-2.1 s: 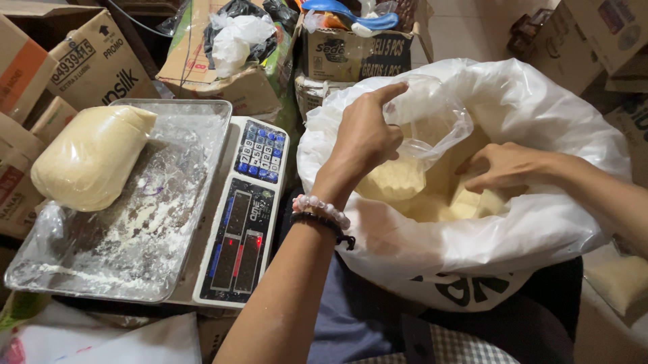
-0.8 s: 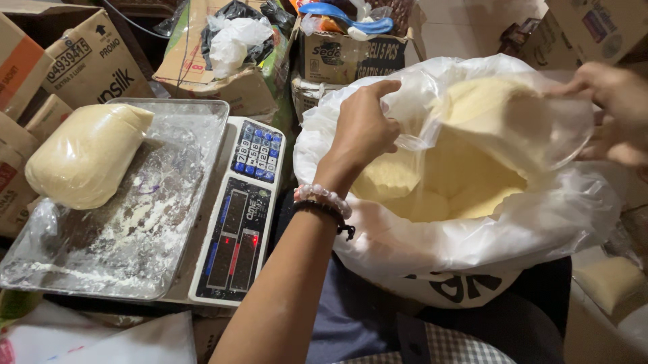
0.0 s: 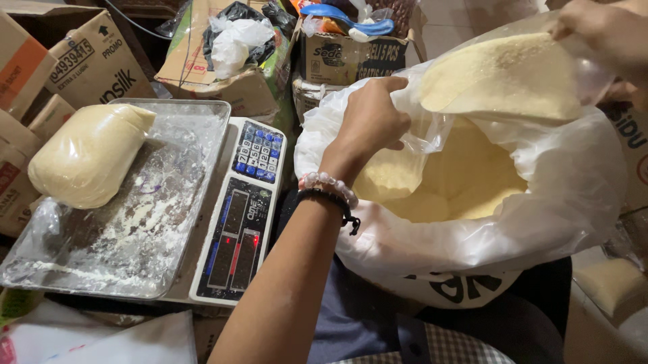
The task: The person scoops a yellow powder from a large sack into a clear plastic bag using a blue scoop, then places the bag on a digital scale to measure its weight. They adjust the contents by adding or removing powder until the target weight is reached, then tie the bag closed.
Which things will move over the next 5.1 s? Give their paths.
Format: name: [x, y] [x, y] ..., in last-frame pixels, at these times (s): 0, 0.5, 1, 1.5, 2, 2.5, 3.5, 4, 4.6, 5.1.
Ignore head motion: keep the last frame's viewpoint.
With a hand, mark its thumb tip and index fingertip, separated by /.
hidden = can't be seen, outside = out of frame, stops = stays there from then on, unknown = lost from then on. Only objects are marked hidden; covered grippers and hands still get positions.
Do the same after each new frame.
clear plastic scoop: [511, 75] [505, 65] [501, 59] [497, 58] [496, 59] [497, 56] [556, 26] [462, 183] stops
open clear plastic bag of yellow powder: [403, 157] [402, 157] [402, 157] [402, 156] [403, 157] [403, 156] [402, 155] [411, 158] [421, 151] [414, 146]
left hand: [397, 120]/[403, 83] [399, 115]/[404, 81] [402, 114]/[406, 80] [401, 114]/[410, 82] [398, 114]/[404, 80] [397, 114]/[405, 79] [394, 114]/[402, 79] [396, 105]/[404, 88] [439, 91]/[445, 84] [409, 104]/[380, 117]
right hand: [555, 31]/[552, 47] [529, 27]/[533, 36] [522, 29]/[525, 39] [513, 25]/[519, 36] [506, 25]/[514, 38] [497, 19]/[510, 29] [502, 74]/[558, 24] [465, 105]/[468, 133] [474, 90]/[482, 100] [469, 95]/[478, 93]

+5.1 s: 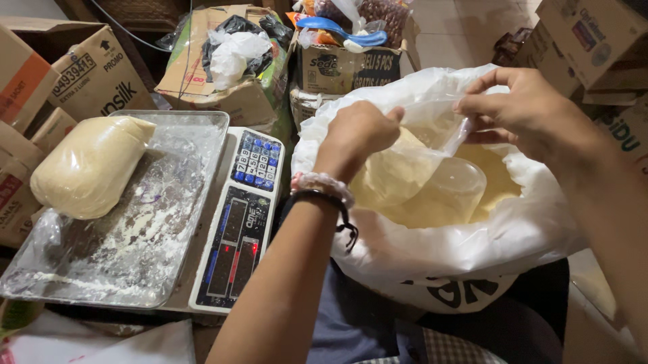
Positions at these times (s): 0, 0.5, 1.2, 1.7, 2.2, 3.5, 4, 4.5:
open clear plastic bag of yellow powder: [407, 154] [411, 150] [416, 117] [422, 92] [421, 75] hidden [45, 121] [39, 148]
left hand: [401, 113]/[373, 126] [396, 93]/[393, 98] [386, 25]/[375, 35] outside outside unknown
right hand: [457, 104]/[466, 102] [463, 95]/[469, 97] [493, 25]/[489, 33] [517, 7]/outside outside unknown

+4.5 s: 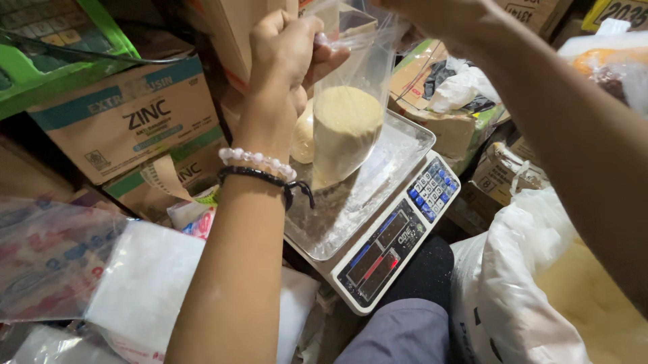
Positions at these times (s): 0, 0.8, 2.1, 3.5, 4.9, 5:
open clear plastic bag of yellow powder: [347, 105] [345, 116] [348, 111] [353, 134] [356, 135] [362, 133]
left hand: [319, 21]/[309, 31] [306, 36]/[302, 62] [312, 43]/[308, 75] [333, 69]/[332, 88] [350, 73]/[350, 69] [359, 74]/[357, 69]
right hand: outside/[382, 10] [360, 23]/[375, 28] [359, 24]/[378, 22] [378, 71]/[374, 80] [370, 94]/[370, 67] [372, 92]/[377, 65]

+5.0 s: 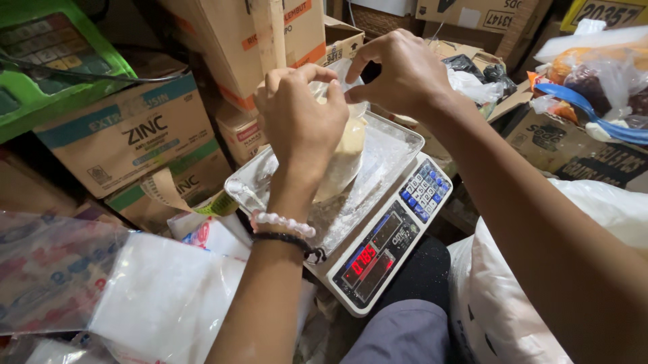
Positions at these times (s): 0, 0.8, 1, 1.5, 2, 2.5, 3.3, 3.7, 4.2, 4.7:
open clear plastic bag of yellow powder: [346, 142] [328, 130] stops
left hand: [335, 86]/[333, 83] [496, 141]/[499, 125] [519, 170]/[529, 154] [603, 241]/[610, 226] [608, 285]/[614, 267] [584, 292]/[593, 278] [577, 292]/[586, 279] [576, 293]/[586, 283] stops
right hand: [351, 102]/[354, 77] [490, 138]/[488, 110] [516, 164]/[511, 138] [594, 232]/[602, 211] [633, 312]/outside [605, 359]/[625, 295] [589, 359]/[626, 276] [614, 330]/outside [639, 350]/outside [620, 310]/outside

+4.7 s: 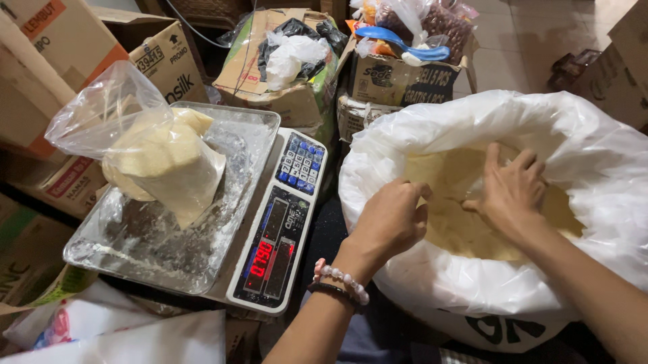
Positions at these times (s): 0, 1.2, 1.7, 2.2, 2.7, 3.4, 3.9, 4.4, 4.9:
clear plastic scoop: [486, 207] [454, 221] [462, 198] [464, 179] [418, 159] [243, 158] [172, 111] [129, 100] [123, 69]
open clear plastic bag of yellow powder: [149, 146] [149, 146] [149, 146] [149, 146] [149, 146] [149, 146] [149, 146] [155, 133] [162, 147]
left hand: [420, 211]/[426, 200] [426, 174]/[407, 154] [417, 152]/[403, 143] [413, 149]/[401, 140] [373, 123]/[369, 118] [254, 108]/[279, 111] [140, 112]/[150, 111] [67, 121]/[86, 117] [54, 111]/[56, 124]
right hand: [463, 203]/[499, 150] [480, 196]/[474, 206] [502, 199]/[489, 188] [515, 173]/[495, 182] [493, 139]/[472, 147] [385, 109]/[385, 125] [269, 65]/[274, 78] [215, 54]/[237, 64] [172, 17]/[196, 19]

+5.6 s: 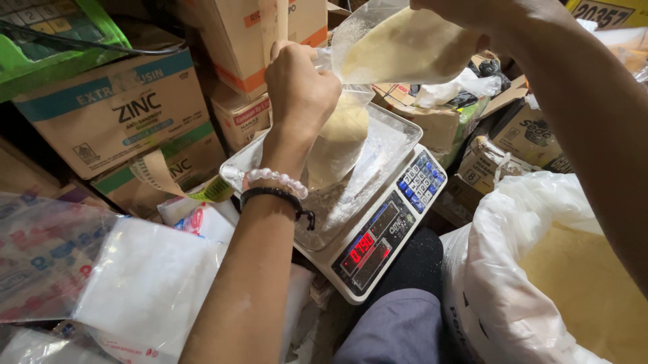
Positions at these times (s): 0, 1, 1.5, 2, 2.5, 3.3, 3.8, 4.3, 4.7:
clear plastic scoop: [403, 44] hidden hidden [399, 41] [407, 49] [434, 66] [457, 73] [466, 68] [462, 47]
open clear plastic bag of yellow powder: [339, 126] [339, 130] [339, 131] [337, 130] [338, 129] [359, 127] [354, 56] [364, 148] [349, 119]
left hand: [319, 69]/[317, 63] [323, 68]/[315, 56] [321, 70]/[315, 57] [320, 69]/[313, 56] [322, 67]/[315, 57] [352, 76]/[346, 67] [391, 91]/[361, 66] [373, 59]/[373, 60] [319, 38]/[318, 43]

